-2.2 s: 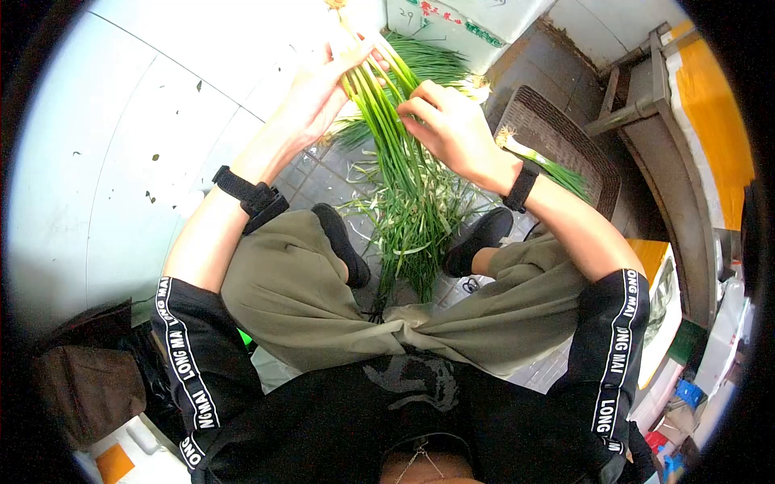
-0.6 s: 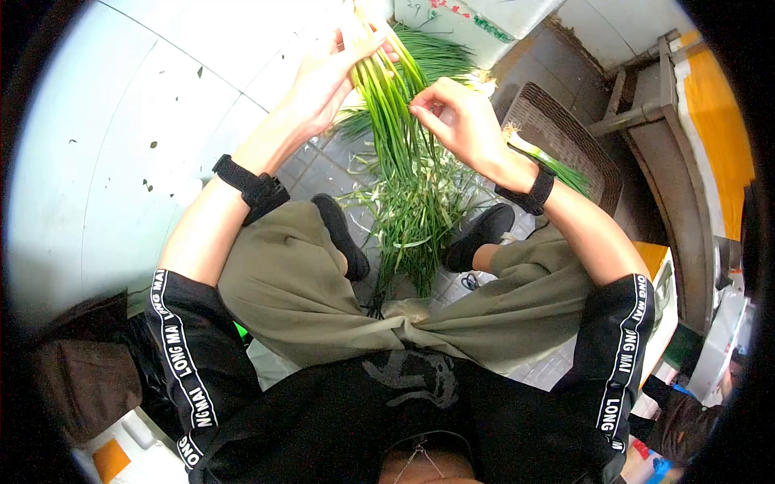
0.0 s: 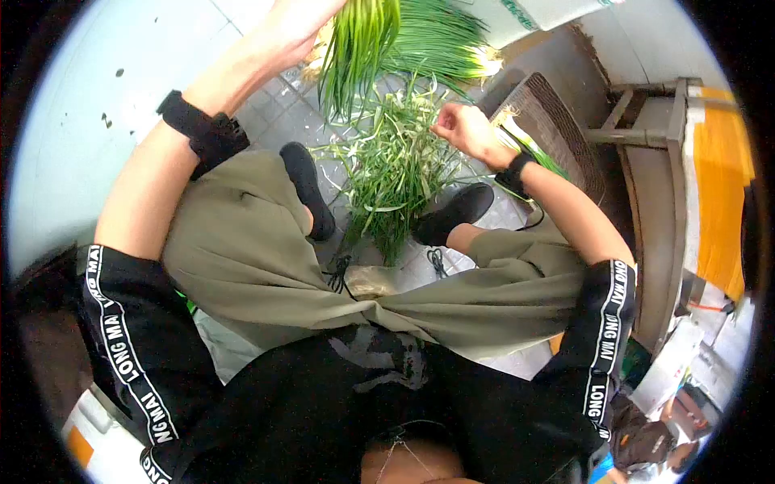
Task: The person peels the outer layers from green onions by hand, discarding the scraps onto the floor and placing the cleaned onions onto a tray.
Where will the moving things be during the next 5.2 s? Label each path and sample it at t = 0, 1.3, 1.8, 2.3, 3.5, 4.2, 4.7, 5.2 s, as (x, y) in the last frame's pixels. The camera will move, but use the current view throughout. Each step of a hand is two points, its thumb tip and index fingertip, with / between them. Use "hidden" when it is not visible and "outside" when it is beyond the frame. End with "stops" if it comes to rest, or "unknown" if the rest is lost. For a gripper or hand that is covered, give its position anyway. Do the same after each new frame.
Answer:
bunch of green onions: (361, 36) (439, 97) (430, 94) (416, 86) (425, 83) (404, 76) (382, 64) (425, 90)
left hand: outside outside (464, 27)/outside outside outside outside outside outside
right hand: (432, 123)/(442, 124) (446, 66)/(459, 44) (458, 57)/(443, 37) (431, 70)/(448, 49) (452, 68)/(460, 61) (458, 103)/(463, 98) (476, 131)/(478, 120) (432, 72)/(445, 53)

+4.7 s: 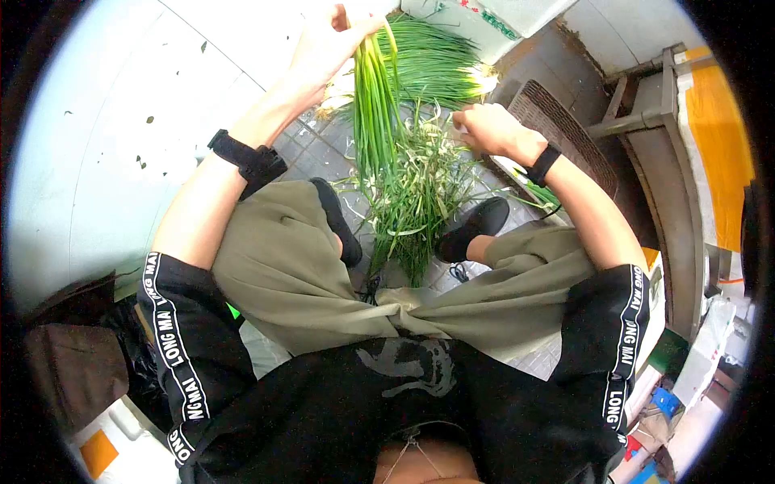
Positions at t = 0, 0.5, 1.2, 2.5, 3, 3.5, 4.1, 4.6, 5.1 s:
bunch of green onions: (375, 85) (413, 102) (415, 104) (420, 109) (416, 104) (411, 108) (401, 102) (398, 101) (384, 94)
left hand: (379, 17)/(373, 15) (411, 23)/(415, 24) (404, 29)/(406, 25) (424, 33)/(400, 22) (420, 33)/(414, 28) (422, 35)/(414, 26) (413, 36)/(406, 28) (418, 36)/(413, 34) (399, 25)/(389, 23)
right hand: (465, 133)/(466, 123) (417, 86)/(426, 69) (427, 91)/(430, 67) (419, 70)/(429, 64) (430, 60)/(434, 48) (416, 73)/(423, 57) (423, 49)/(431, 40) (476, 38)/(482, 35) (469, 122)/(467, 114)

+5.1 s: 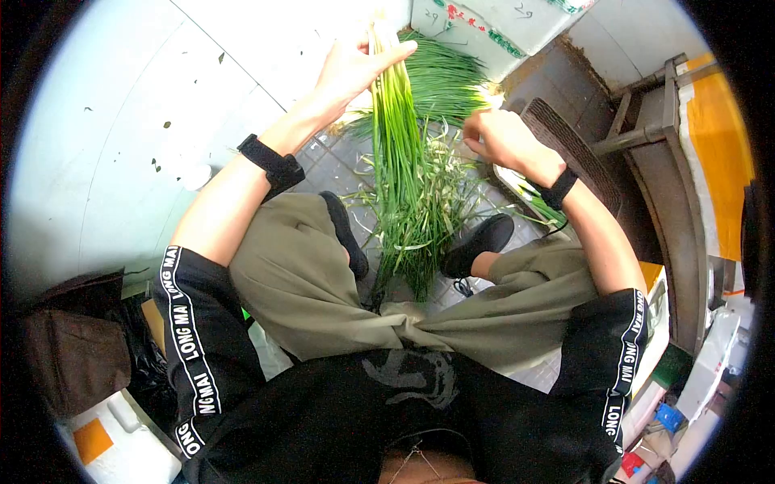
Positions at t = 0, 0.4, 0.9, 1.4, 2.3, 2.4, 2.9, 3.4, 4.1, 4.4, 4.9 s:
bunch of green onions: (396, 115) (384, 115) (390, 116) (406, 116) (410, 129) (410, 130) (403, 131) (403, 133) (394, 138) (401, 133) (414, 137)
small roll of plastic wrap: hidden hidden (461, 144) (444, 133) (456, 113) (459, 112) hidden hidden hidden hidden hidden
green onion outer leaf: hidden hidden hidden hidden hidden hidden (450, 141) (453, 139) (487, 116) hidden hidden
left hand: (411, 49)/(402, 46) (417, 43)/(392, 51) (416, 43)/(382, 54) (403, 26)/(409, 36) (432, 55)/(429, 56) (436, 66)/(430, 59) (433, 94)/(425, 65) (435, 104)/(424, 72) (428, 113)/(423, 91) (433, 100)/(429, 74) (427, 82)/(435, 53)
right hand: (476, 143)/(474, 135) (456, 143)/(457, 135) (434, 114)/(429, 102) (420, 90)/(412, 82) (423, 98)/(425, 93) (428, 102)/(428, 95) (440, 103)/(439, 94) (444, 102)/(445, 94) (488, 63)/(487, 59) (453, 110)/(453, 98) (425, 116)/(429, 106)

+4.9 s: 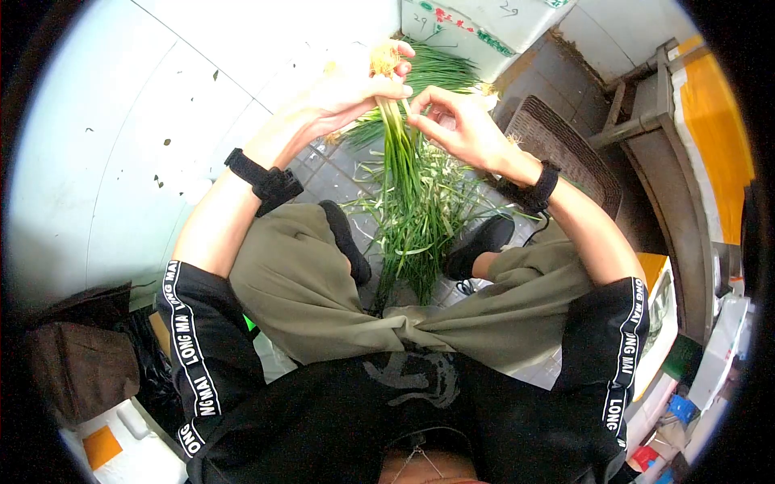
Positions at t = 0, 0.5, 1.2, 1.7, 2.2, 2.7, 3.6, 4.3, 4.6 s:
bunch of green onions: (400, 143) (408, 133) (408, 113) (406, 108) (393, 98) (392, 99) (336, 145) (339, 153) (388, 135)
small roll of plastic wrap: hidden hidden (466, 115) (459, 123) hidden hidden hidden hidden (444, 165)
left hand: (408, 87)/(415, 58) (415, 48)/(418, 24) (407, 79)/(437, 83) (409, 66)/(427, 60) (399, 50)/(413, 51) (409, 62)/(418, 60) (353, 84)/(357, 82) (345, 96)/(353, 100) (385, 82)/(391, 80)
right hand: (410, 121)/(414, 111) (401, 104)/(409, 77) (442, 71)/(433, 67) (436, 78)/(433, 72) (418, 119)/(424, 111) (423, 120)/(427, 119) (426, 184)/(430, 180) (434, 165)/(441, 161) (402, 128)/(405, 108)

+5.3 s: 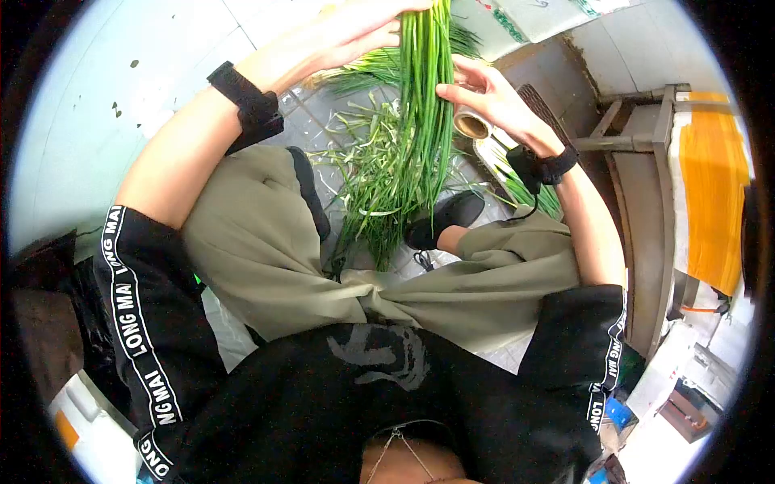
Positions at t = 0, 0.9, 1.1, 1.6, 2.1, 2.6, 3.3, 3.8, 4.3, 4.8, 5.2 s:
bunch of green onions: (425, 70) (403, 69) (404, 68) (410, 66) (408, 69) (404, 66) (360, 53) (336, 65) (380, 64) (389, 41) (393, 34)
small roll of plastic wrap: (472, 123) (460, 120) (463, 118) (466, 119) hidden hidden hidden hidden (451, 129) (466, 100) (470, 99)
left hand: outside/(443, 2) outside/(420, 4) outside/(415, 6) outside/(417, 7) (424, 22)/(434, 11) (421, 23)/(432, 12) (377, 14)/outside (347, 11)/(361, 5) outside outside outside
right hand: (438, 86)/(430, 59) (429, 84)/(424, 74) (432, 78)/(427, 73) (439, 79)/(432, 81) (426, 66)/(432, 49) (429, 61)/(436, 55) (432, 98)/(435, 93) (422, 155)/(420, 146) (425, 77)/(413, 75) (458, 37)/(439, 44) (468, 37)/(448, 42)

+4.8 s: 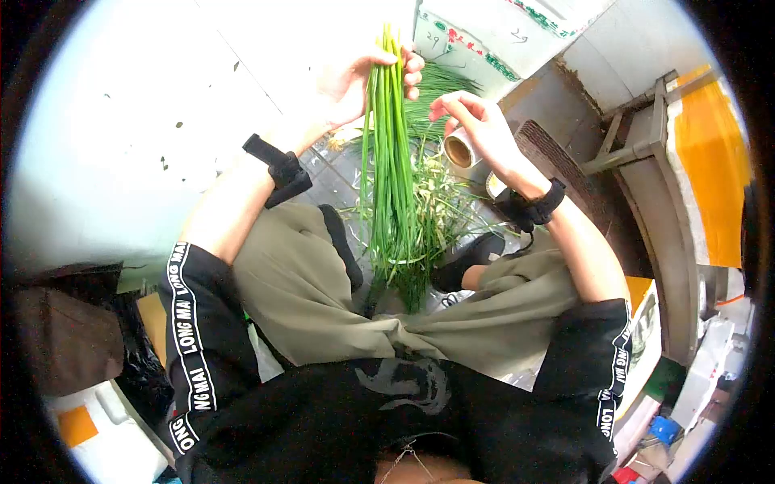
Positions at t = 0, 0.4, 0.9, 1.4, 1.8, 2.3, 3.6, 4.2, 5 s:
bunch of green onions: (387, 115) (387, 111) (401, 115) (450, 118) (463, 111) (440, 98) (439, 97) (433, 93) (396, 76)
small roll of plastic wrap: (460, 149) (464, 147) (475, 131) (497, 122) (516, 118) (498, 121) (452, 147) (449, 150) (461, 134)
left hand: (394, 54)/(413, 49) (400, 38)/(407, 48) (433, 58)/(433, 65) (456, 135)/(457, 88) (459, 117)/(470, 102) (442, 114)/(430, 90) (457, 115)/(448, 118) (449, 115)/(442, 116) (426, 82)/(420, 84)
right hand: (444, 97)/(433, 105) (452, 95)/(440, 102) (470, 71)/(456, 66) (486, 71)/(476, 74) (512, 69)/(499, 74) (494, 70)/(476, 72) (468, 72)/(453, 75) (454, 78)/(437, 92) (454, 113)/(441, 116)

